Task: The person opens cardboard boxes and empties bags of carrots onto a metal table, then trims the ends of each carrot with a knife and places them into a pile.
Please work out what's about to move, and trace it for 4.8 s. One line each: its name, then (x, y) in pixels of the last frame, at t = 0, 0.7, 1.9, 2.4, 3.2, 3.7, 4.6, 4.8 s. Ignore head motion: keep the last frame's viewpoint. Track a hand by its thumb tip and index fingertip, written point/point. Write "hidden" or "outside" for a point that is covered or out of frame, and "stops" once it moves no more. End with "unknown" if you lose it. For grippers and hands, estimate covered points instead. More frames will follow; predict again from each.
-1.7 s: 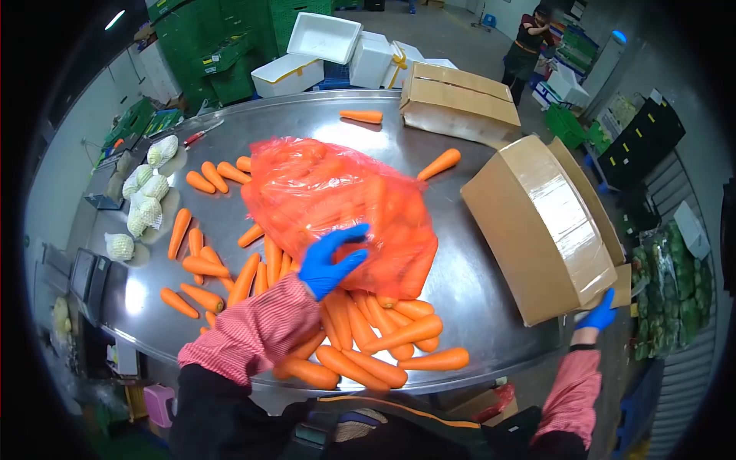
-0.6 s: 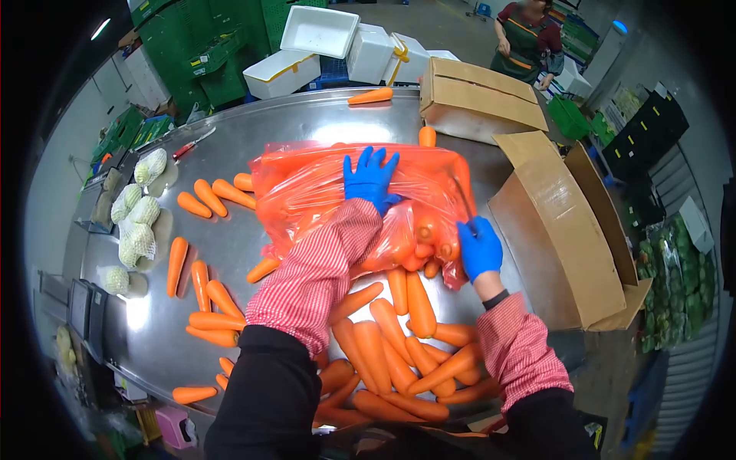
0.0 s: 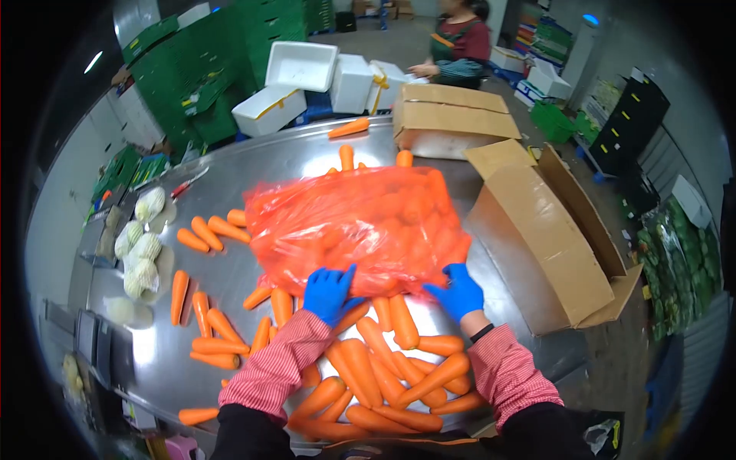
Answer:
red plastic bag: (357, 230) (373, 225) (361, 235) (351, 260) (374, 188) (347, 223) (478, 313) (458, 265)
curved knife: hidden hidden (453, 129) (462, 184) (564, 133) (543, 122) (687, 349) (640, 409)
left hand: (358, 297)/(353, 268) (350, 282)/(339, 285) (320, 182)/(306, 164) (325, 306)/(321, 297) (142, 25)/(179, 12) unknown
right hand: (434, 283)/(447, 275) (420, 289)/(425, 276) (428, 144)/(431, 152) (434, 217)/(440, 227) (574, 20)/(532, 16) (499, 6)/(493, 22) unknown

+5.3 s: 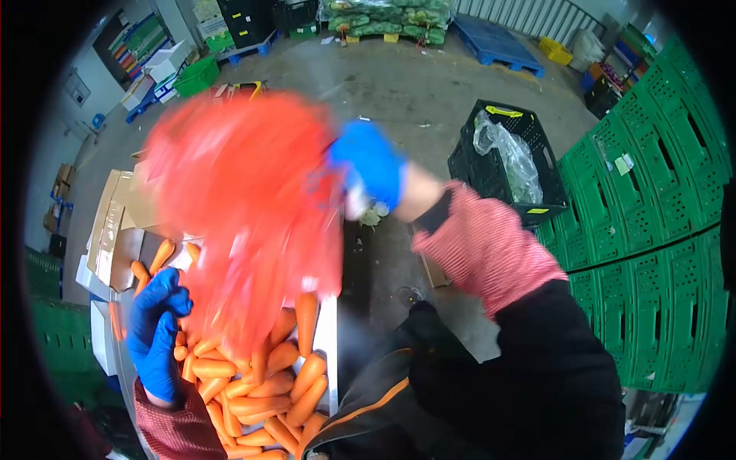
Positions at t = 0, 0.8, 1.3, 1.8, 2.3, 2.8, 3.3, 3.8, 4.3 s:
open cardboard box: (149, 201) (149, 201) (149, 201) (149, 201) (149, 201) (149, 201) (149, 201) (149, 201) (170, 182)
red plastic bag: (241, 207) (431, 182) (421, 229) (438, 232) stops
curved knife: (354, 198) (460, 214) (460, 223) (459, 233) (457, 244) (357, 282) (247, 336) (159, 112) (197, 118)
left hand: (166, 315)/(162, 282) (437, 257)/(418, 259) (425, 263)/(423, 261) (438, 276)/(429, 272) (441, 227)/(431, 220) (355, 406)/(340, 393) outside/(295, 447) (157, 257)/(128, 271) (190, 160)/(149, 159)
right hand: (327, 157)/(324, 163) (469, 200)/(463, 200) (449, 260)/(451, 259) (454, 269)/(458, 273) (463, 253)/(459, 255) (361, 292)/(361, 293) (262, 352)/(260, 354) (169, 141)/(172, 108) (206, 124)/(208, 117)

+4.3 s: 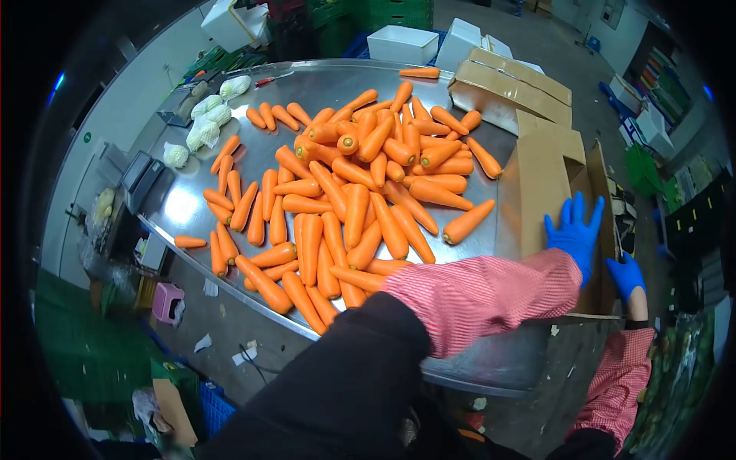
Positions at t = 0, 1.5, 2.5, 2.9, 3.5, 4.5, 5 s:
open cardboard box: (563, 219) (539, 240) stops
curved knife: (619, 244) hidden (282, 251) (249, 244) (290, 252) (219, 223) (243, 224)
carrot: (244, 207) (244, 207) (230, 203) (248, 248) (244, 240) (199, 212) (188, 207)
left hand: (579, 259)/(595, 198) (271, 265)/(284, 269) (221, 221)/(230, 197) (236, 262)/(253, 239) (233, 221)/(252, 220) (196, 206)/(211, 209) (198, 199)/(195, 188)
right hand: (609, 260)/(616, 256) (602, 334)/(607, 307) (277, 267)/(279, 261) (261, 261)/(260, 242) (291, 276)/(294, 260) (227, 235)/(229, 215) (241, 239)/(245, 230)

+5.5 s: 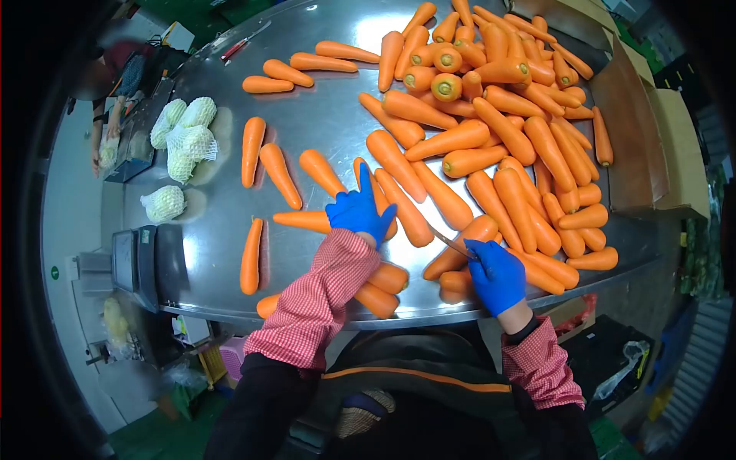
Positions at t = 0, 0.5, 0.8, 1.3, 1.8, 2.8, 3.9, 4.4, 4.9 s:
curved knife: (454, 245) (466, 221) (467, 232) (496, 231) (495, 243) (705, 198) (353, 256) (436, 227) (377, 257)
large carrot: (377, 199) (377, 199) (387, 219) (426, 260) (438, 260) (709, 168) hidden hidden hidden
carrot: (306, 221) (306, 221) (306, 221) (306, 221) (306, 221) (306, 221) (340, 254) (329, 247) (351, 254)
left hand: (394, 212)/(361, 167) (395, 239)/(358, 200) (399, 236)/(369, 208) (421, 312)/(425, 242) (442, 311)/(426, 244) (511, 303)/(513, 267) (346, 285)/(343, 241) (308, 242)/(333, 222) (310, 244)/(348, 235)
right hand: (471, 260)/(471, 245) (476, 251)/(468, 242) (476, 259)/(466, 253) (485, 263)/(464, 261) (484, 277)/(468, 267) (705, 197)/(684, 178) (388, 263)/(382, 244) (443, 255)/(444, 236) (418, 260)/(412, 236)

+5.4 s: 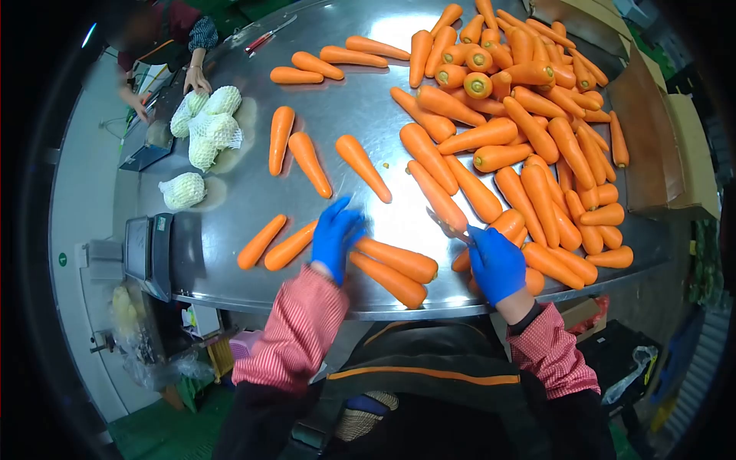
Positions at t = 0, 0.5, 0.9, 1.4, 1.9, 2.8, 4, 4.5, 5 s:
curved knife: (452, 230) (453, 226) (427, 234) (421, 247) (442, 234) (396, 222) (400, 201) (355, 232) (385, 212)
carrot: (363, 168) (393, 199) (401, 241) (372, 230) (287, 250) (210, 201) stops
carrot: (309, 163) (309, 163) (309, 163) (309, 163) (309, 163) (363, 215) (330, 244) (273, 253) (258, 256)
left hand: (349, 219)/(346, 198) (397, 213)/(403, 182) (405, 256)/(410, 231) (340, 228)/(361, 216) (278, 228)/(260, 217) (369, 232)/(370, 202) (287, 232)/(306, 211) (256, 252)/(263, 209) (272, 169)/(277, 138)
right hand: (471, 246)/(470, 230) (472, 246)/(474, 227) (469, 242)/(464, 219) (453, 255)/(451, 227) (463, 253)/(459, 226) (429, 228)/(426, 209) (396, 230)/(384, 227) (356, 263)/(350, 247) (384, 233)/(378, 229)

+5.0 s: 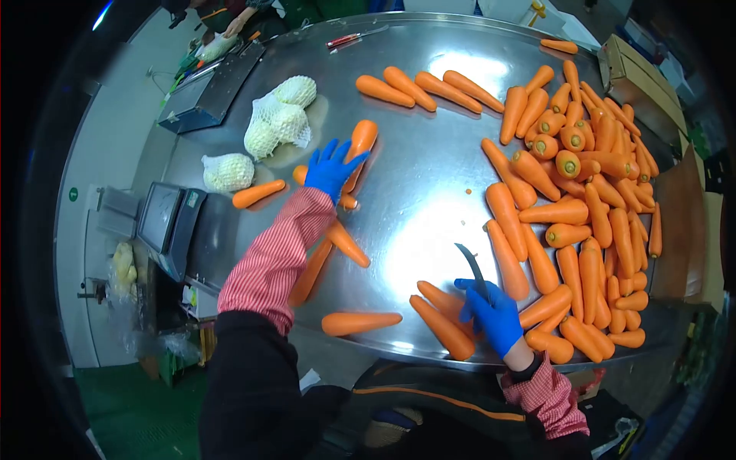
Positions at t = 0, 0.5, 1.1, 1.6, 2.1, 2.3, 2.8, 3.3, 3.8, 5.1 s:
curved knife: (475, 273) (510, 260) (536, 263) (486, 302) (507, 281) (509, 287) (540, 300) (534, 317) (584, 296) (588, 294)
carrot: (360, 152) (427, 192) (519, 321) (494, 310) (363, 294) (379, 289) (492, 369) stops
thick carrot: (444, 305) (444, 305) (444, 305) (444, 305) (444, 305) (444, 305) (459, 305) (502, 306) (490, 278) (511, 293)
left hand: (347, 186)/(362, 155) (430, 202)/(434, 173) (485, 302)/(488, 261) (417, 277)/(452, 272) (311, 270)/(335, 257) (349, 281)/(359, 274) (461, 321)/(479, 296) (517, 343)/(520, 298) (510, 282)/(509, 259) (519, 294)/(533, 289)
right hand: (471, 293)/(462, 286) (508, 277)/(506, 266) (543, 284)/(545, 270) (511, 310)/(520, 286) (519, 301)/(522, 283) (519, 306)/(525, 287) (545, 322)/(547, 308) (554, 329)/(562, 316) (585, 314)/(588, 296) (574, 318)/(559, 300)

